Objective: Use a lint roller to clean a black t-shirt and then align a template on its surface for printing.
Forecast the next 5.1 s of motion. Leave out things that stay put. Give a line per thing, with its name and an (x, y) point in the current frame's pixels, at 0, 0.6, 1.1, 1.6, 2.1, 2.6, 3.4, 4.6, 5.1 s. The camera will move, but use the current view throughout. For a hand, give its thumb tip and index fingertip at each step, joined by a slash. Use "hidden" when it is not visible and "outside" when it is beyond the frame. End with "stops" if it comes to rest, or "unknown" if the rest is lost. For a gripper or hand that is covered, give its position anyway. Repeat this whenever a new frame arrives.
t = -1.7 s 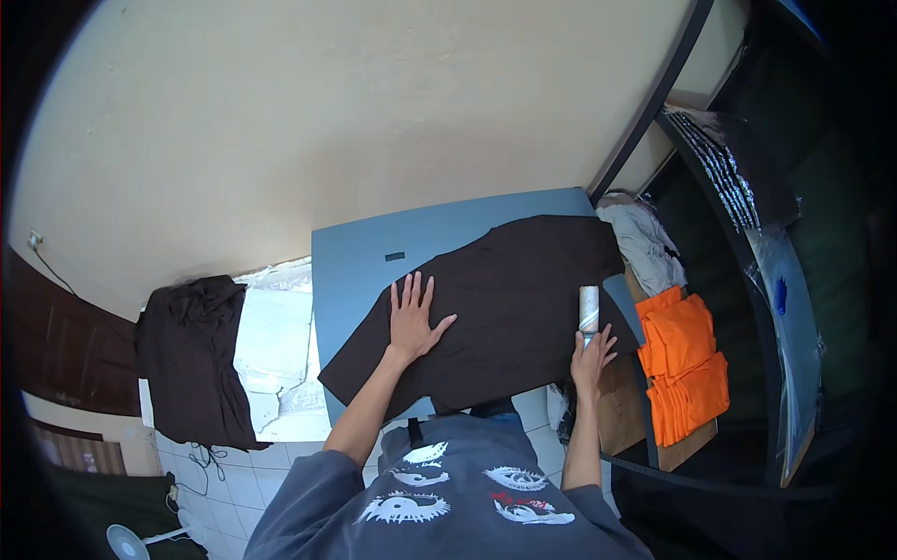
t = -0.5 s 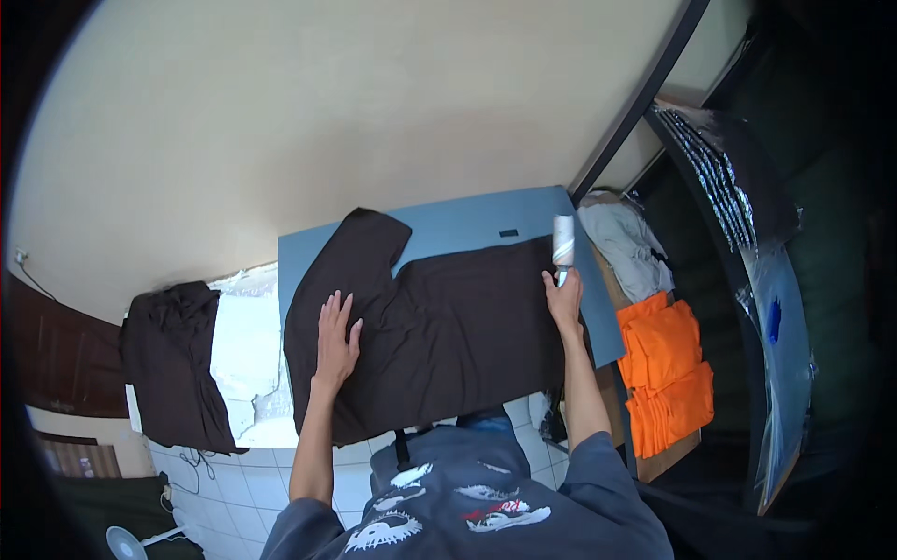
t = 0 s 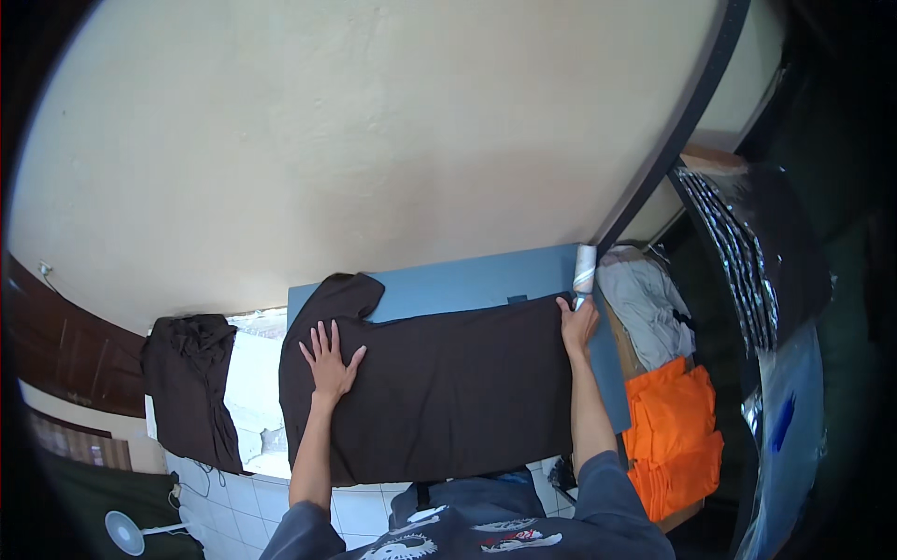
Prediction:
white lint roller: (584, 276) (429, 360) (573, 302) (429, 373) (590, 318) (472, 393) (472, 435) (613, 383) (544, 327)
left hand: (362, 351)/(331, 324) (409, 355)/(389, 321) (411, 350)/(387, 316) (403, 343)/(389, 315) (401, 343)/(384, 315) unknown
right hand: (559, 299)/(578, 303) (440, 383)/(450, 380) (571, 324)/(577, 326) (441, 397)/(449, 393) (585, 341)/(590, 341) (485, 420)/(492, 418) (485, 460)/(491, 455) (606, 409)/(619, 397) (550, 351)/(562, 330)

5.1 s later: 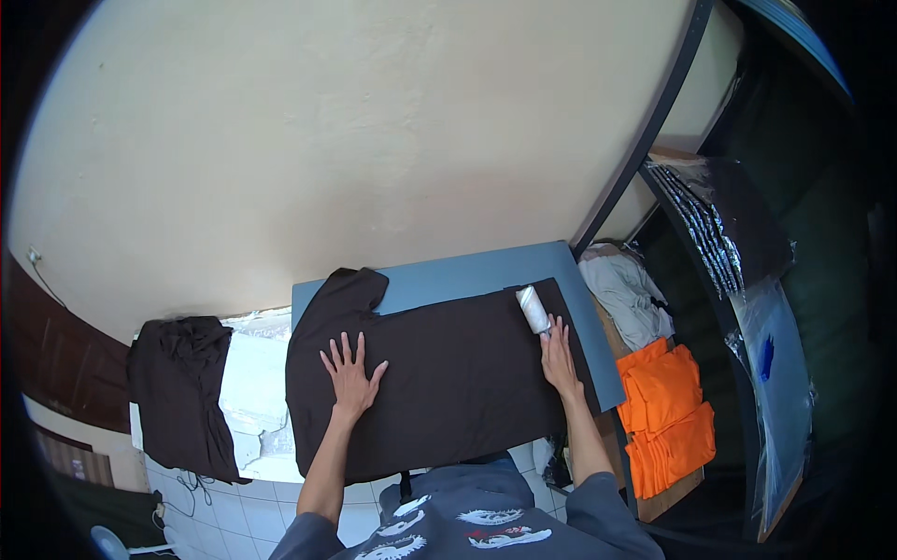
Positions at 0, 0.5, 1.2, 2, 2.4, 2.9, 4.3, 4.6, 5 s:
white lint roller: (535, 316) (532, 314) (530, 307) (524, 290) (521, 280) (520, 271) (506, 390) (517, 418) (621, 381)
right hand: (543, 338)/(552, 319) (540, 334)/(549, 315) (537, 326)/(548, 307) (531, 306)/(541, 288) (529, 296)/(537, 279) (526, 289)/(535, 273) (517, 415)/(525, 413) (527, 439)/(538, 437) (613, 402)/(617, 404)

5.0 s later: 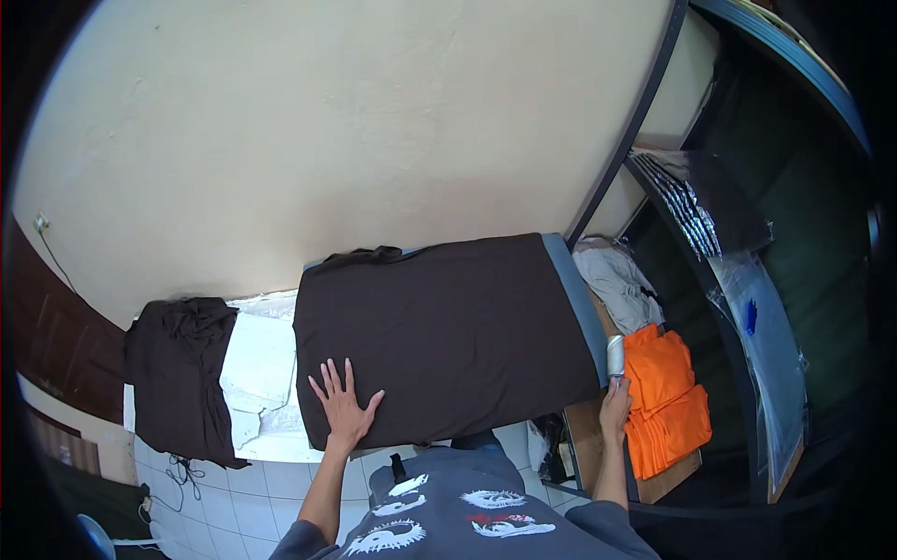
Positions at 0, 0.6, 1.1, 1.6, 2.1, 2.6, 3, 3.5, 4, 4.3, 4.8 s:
white lint roller: (615, 363) (613, 377) (366, 351) (333, 389) (477, 339) (534, 291) (517, 297) (514, 397) (600, 364) (475, 406) (601, 365)
left hand: (381, 393)/(346, 361) (373, 402)/(335, 374) (294, 306)/(286, 313) (308, 312)/(303, 317) (347, 330)/(331, 315) unknown
right hand: (609, 382)/(612, 386) (610, 394)/(609, 398) (394, 355)/(392, 346) (356, 393)/(354, 384) (490, 365)/(496, 350) (542, 311)/(550, 291) (524, 325)/(529, 324) (523, 421)/(534, 419) (594, 387)/(599, 391) (491, 429)/(500, 426) (594, 390)/(602, 388)

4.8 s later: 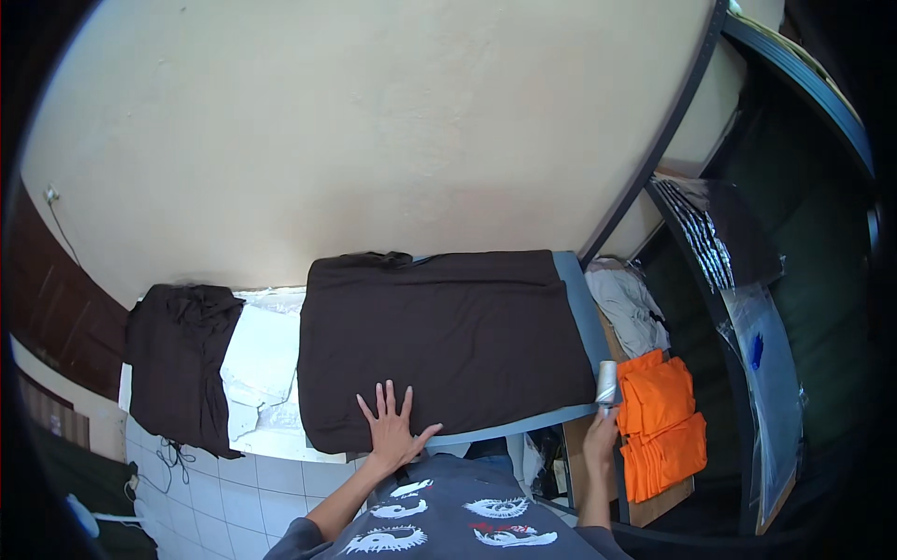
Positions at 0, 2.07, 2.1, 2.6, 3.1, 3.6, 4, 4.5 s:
white lint roller: (605, 388) (573, 357) (567, 360) (531, 395) (579, 377) (449, 391) (600, 329) (502, 334)
left hand: (435, 426)/(403, 388) (398, 402)/(361, 372) (401, 402)/(364, 372) (387, 422)/(353, 389) (364, 415)/(321, 391) (405, 408)/(372, 374) (406, 409)/(371, 378) (400, 340)/(372, 314)
right hand: (597, 411)/(604, 411) (584, 380)/(590, 378) (574, 383)/(585, 374) (530, 424)/(539, 413) (579, 401)/(586, 399) (469, 417)/(476, 405) (590, 353)/(593, 354) (504, 367)/(512, 359)

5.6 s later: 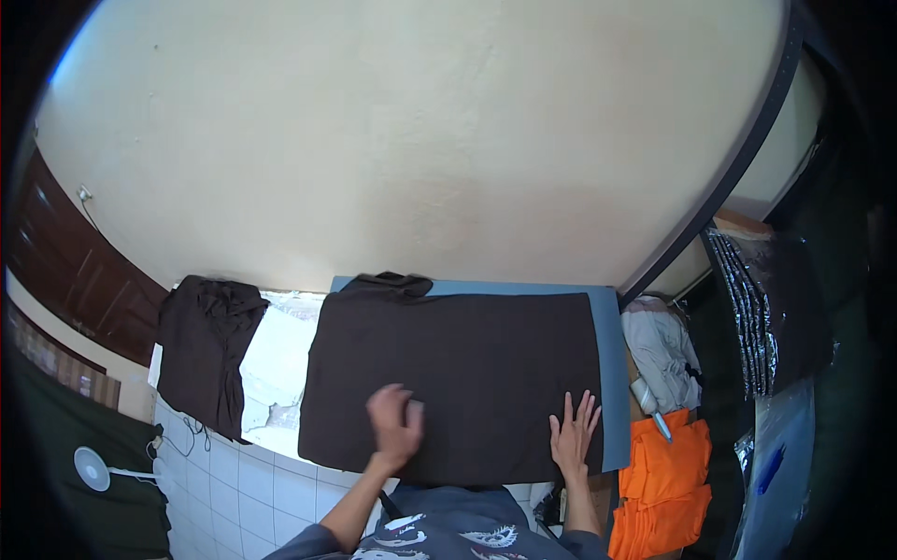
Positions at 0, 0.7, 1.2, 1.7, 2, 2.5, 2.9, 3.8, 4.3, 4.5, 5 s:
taped cardboard template: (276, 361) (290, 359) (283, 346) (218, 301) (384, 346) (503, 408) (504, 407) (453, 404) (467, 405) (473, 399) (471, 396)
left hand: (409, 410)/(403, 398) (287, 390)/(292, 399) (270, 367)/(272, 366) (264, 338)/(257, 326) (513, 452)/(506, 427) (413, 442)/(400, 440) (410, 445)/(396, 448) (366, 380)/(347, 355) (428, 357)/(405, 322) (433, 350)/(409, 318) (362, 366)/(344, 349)
right hand: (553, 418)/(570, 395) (564, 429)/(574, 418) (527, 478)/(529, 473) (500, 454)/(501, 446) (471, 459)/(516, 418) (586, 444)/(585, 436) (587, 433)/(583, 435) (544, 380)/(558, 359) (545, 353)/(555, 327) (553, 348)/(562, 322) (574, 363)/(587, 350)

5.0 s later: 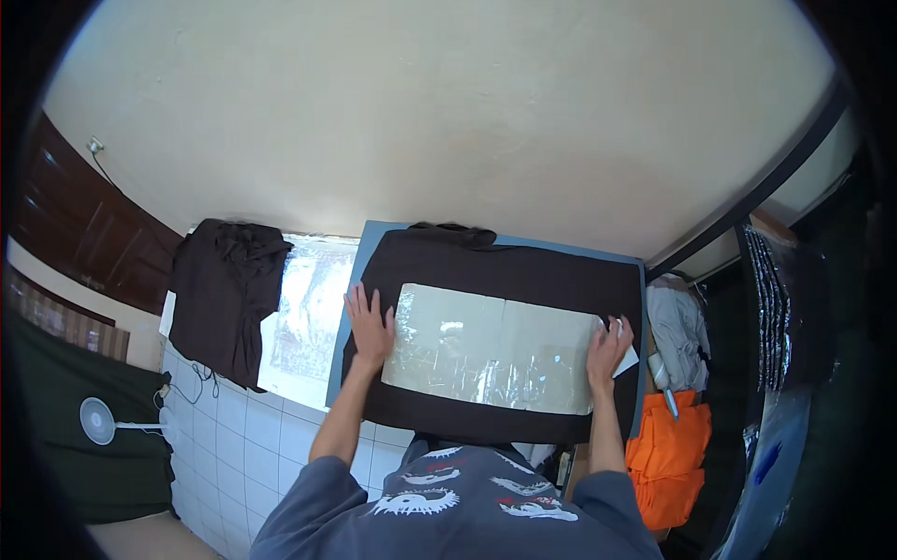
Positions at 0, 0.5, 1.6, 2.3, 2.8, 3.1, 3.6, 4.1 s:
taped cardboard template: (498, 351) (506, 350) (497, 340) (479, 340) (471, 342) stops
left hand: (393, 313)/(376, 294) (398, 358)/(385, 349) (385, 359)/(376, 362) (364, 366)/(359, 371) (329, 365)/(331, 371) (355, 369)/(348, 370) (355, 370)/(351, 373) (337, 371)/(336, 371)
right hand: (601, 332)/(614, 321) (601, 390)/(618, 385) (599, 380)/(604, 375) (587, 384)/(592, 375) (578, 388)/(583, 379) (578, 387)/(584, 378) (578, 390)/(582, 382) (576, 391)/(581, 387)

